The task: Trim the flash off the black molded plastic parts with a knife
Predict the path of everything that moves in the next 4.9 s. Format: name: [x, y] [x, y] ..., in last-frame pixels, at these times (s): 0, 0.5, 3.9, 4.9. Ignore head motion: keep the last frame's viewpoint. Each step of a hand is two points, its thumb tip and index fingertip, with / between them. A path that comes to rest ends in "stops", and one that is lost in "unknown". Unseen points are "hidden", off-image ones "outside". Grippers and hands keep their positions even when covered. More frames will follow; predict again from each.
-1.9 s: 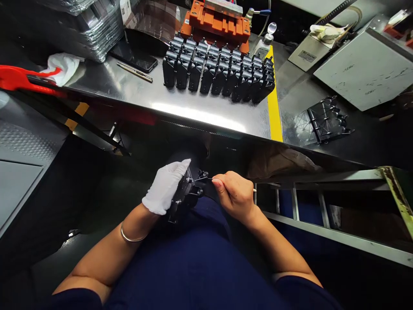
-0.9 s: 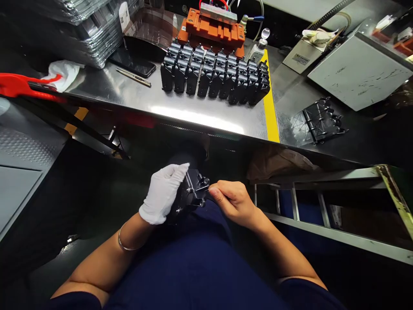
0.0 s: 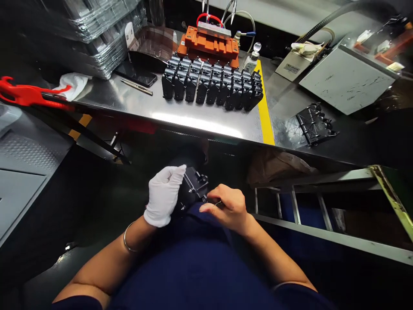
black molded plastic part: [191, 189] [229, 193] hidden hidden
thin metal trimming knife: [214, 202] [212, 210] [134, 94] [134, 94]
red air blow gun: [27, 95] [27, 95] [331, 134] [380, 81]
left hand: [184, 165]/[183, 175] [178, 167]/[182, 165] [203, 47]/[188, 53] [289, 82]/[283, 85]
right hand: [195, 214]/[205, 201] [239, 175]/[230, 182] [336, 138]/[329, 163] [396, 79]/[381, 113]

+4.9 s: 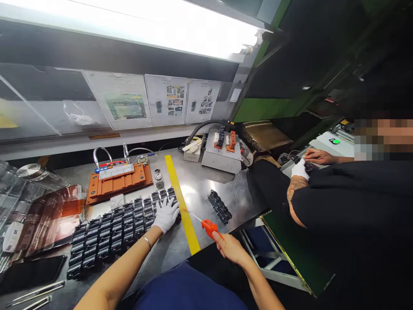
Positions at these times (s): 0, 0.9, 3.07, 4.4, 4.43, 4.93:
red air blow gun: [210, 228] [195, 237] hidden outside outside outside
black molded plastic part: [174, 203] [174, 203] [173, 205] outside outside outside
left hand: [178, 209]/[179, 204] [149, 215]/[141, 210] [175, 197]/[176, 192] outside outside outside
right hand: [213, 231]/[217, 252] [197, 242]/[209, 258] unknown

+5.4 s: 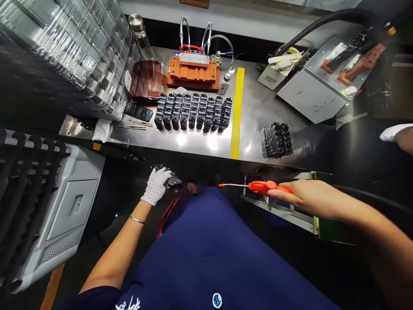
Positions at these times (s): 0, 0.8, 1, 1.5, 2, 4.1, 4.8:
red air blow gun: [261, 187] [190, 193] [189, 194] [196, 181] [210, 184] [200, 181] [188, 195]
black molded plastic part: [169, 178] [155, 180] [157, 180] [161, 187] [149, 192] [236, 124] [236, 124]
black molded plastic part: [225, 115] [225, 115] [225, 115] [225, 115] [225, 115] [159, 189] [151, 181]
left hand: [164, 181]/[172, 178] [152, 177]/[146, 173] [154, 178]/[149, 173] [160, 183]/[157, 177] [155, 179]/[160, 179] [157, 193]/[154, 186] [147, 177]/[143, 177]
right hand: [264, 188]/[286, 200] [191, 197]/[205, 194] [191, 199]/[205, 196] [197, 185]/[209, 187] [213, 185]/[222, 190] [199, 184]/[207, 188] [188, 201]/[200, 199]

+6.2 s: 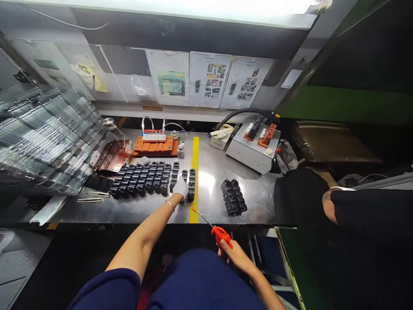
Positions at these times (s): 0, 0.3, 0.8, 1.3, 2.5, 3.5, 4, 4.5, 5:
red air blow gun: [220, 234] [213, 231] [188, 249] [132, 271] [130, 266] [207, 232] [198, 236] [150, 268] [107, 273]
black molded plastic part: [175, 175] [174, 175] [147, 240] [90, 282] [99, 270] [175, 182] [179, 185] stops
black molded plastic part: [166, 178] [166, 178] [166, 178] [166, 178] [166, 178] [166, 178] [167, 193] [101, 267] [62, 291]
left hand: [188, 183]/[184, 178] [182, 180]/[179, 178] [146, 240]/[144, 232] [75, 279]/[86, 278] [86, 271]/[89, 263] [180, 186]/[175, 179] [170, 199]/[165, 190] [95, 256]/[104, 265] [46, 287]/[58, 281]
right hand: [221, 240]/[217, 251] [212, 236]/[213, 243] [184, 256]/[191, 259] [124, 281]/[136, 278] [121, 278]/[139, 273] [204, 234]/[203, 241] [196, 241]/[202, 243] [143, 278]/[158, 278] [96, 283]/[117, 279]

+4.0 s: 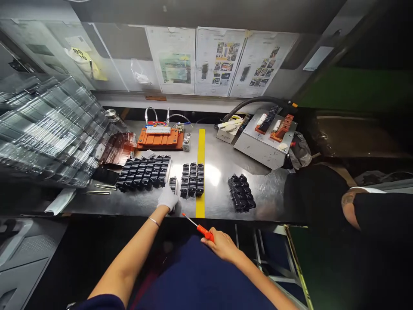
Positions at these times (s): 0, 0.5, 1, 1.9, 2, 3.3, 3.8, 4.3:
red air blow gun: [205, 232] [158, 262] [117, 264] [109, 279] [110, 278] [200, 226] [182, 236] [128, 264]
black molded plastic part: [173, 187] [114, 255] [81, 273] [95, 251] [95, 252] [176, 181] stops
black molded plastic part: [164, 171] [164, 171] [164, 171] [164, 171] [164, 171] [164, 171] [156, 202] hidden
left hand: [176, 194]/[171, 184] [106, 247]/[115, 254] [63, 274]/[75, 267] [78, 251]/[80, 251] [79, 253]/[82, 252] [175, 173]/[175, 172] [155, 213]/[151, 202] unknown
right hand: [203, 237]/[209, 239] [151, 272]/[166, 271] [108, 275]/[128, 270] [98, 292]/[125, 279] [100, 289]/[126, 276] [195, 229]/[200, 235] [179, 240]/[187, 243] [120, 272]/[138, 267]

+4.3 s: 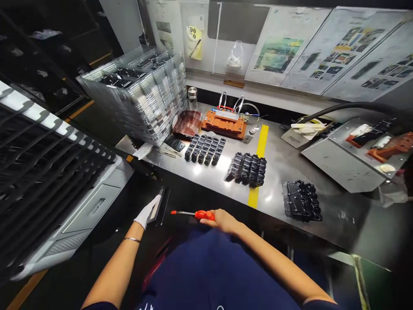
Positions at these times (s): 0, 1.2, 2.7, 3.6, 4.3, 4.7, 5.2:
red air blow gun: [204, 215] [186, 214] [260, 211] [198, 216] [184, 218] [185, 215] [197, 205]
black molded plastic part: hidden [162, 198] [228, 166] stops
black molded plastic part: [218, 152] [218, 152] hidden [163, 206] [159, 203] [161, 203] [167, 208]
right hand: [201, 218]/[210, 222] [182, 218]/[194, 220] [260, 213]/[260, 219] [195, 221]/[204, 223] [179, 223]/[191, 223] [180, 219]/[192, 220] [194, 208]/[203, 211]

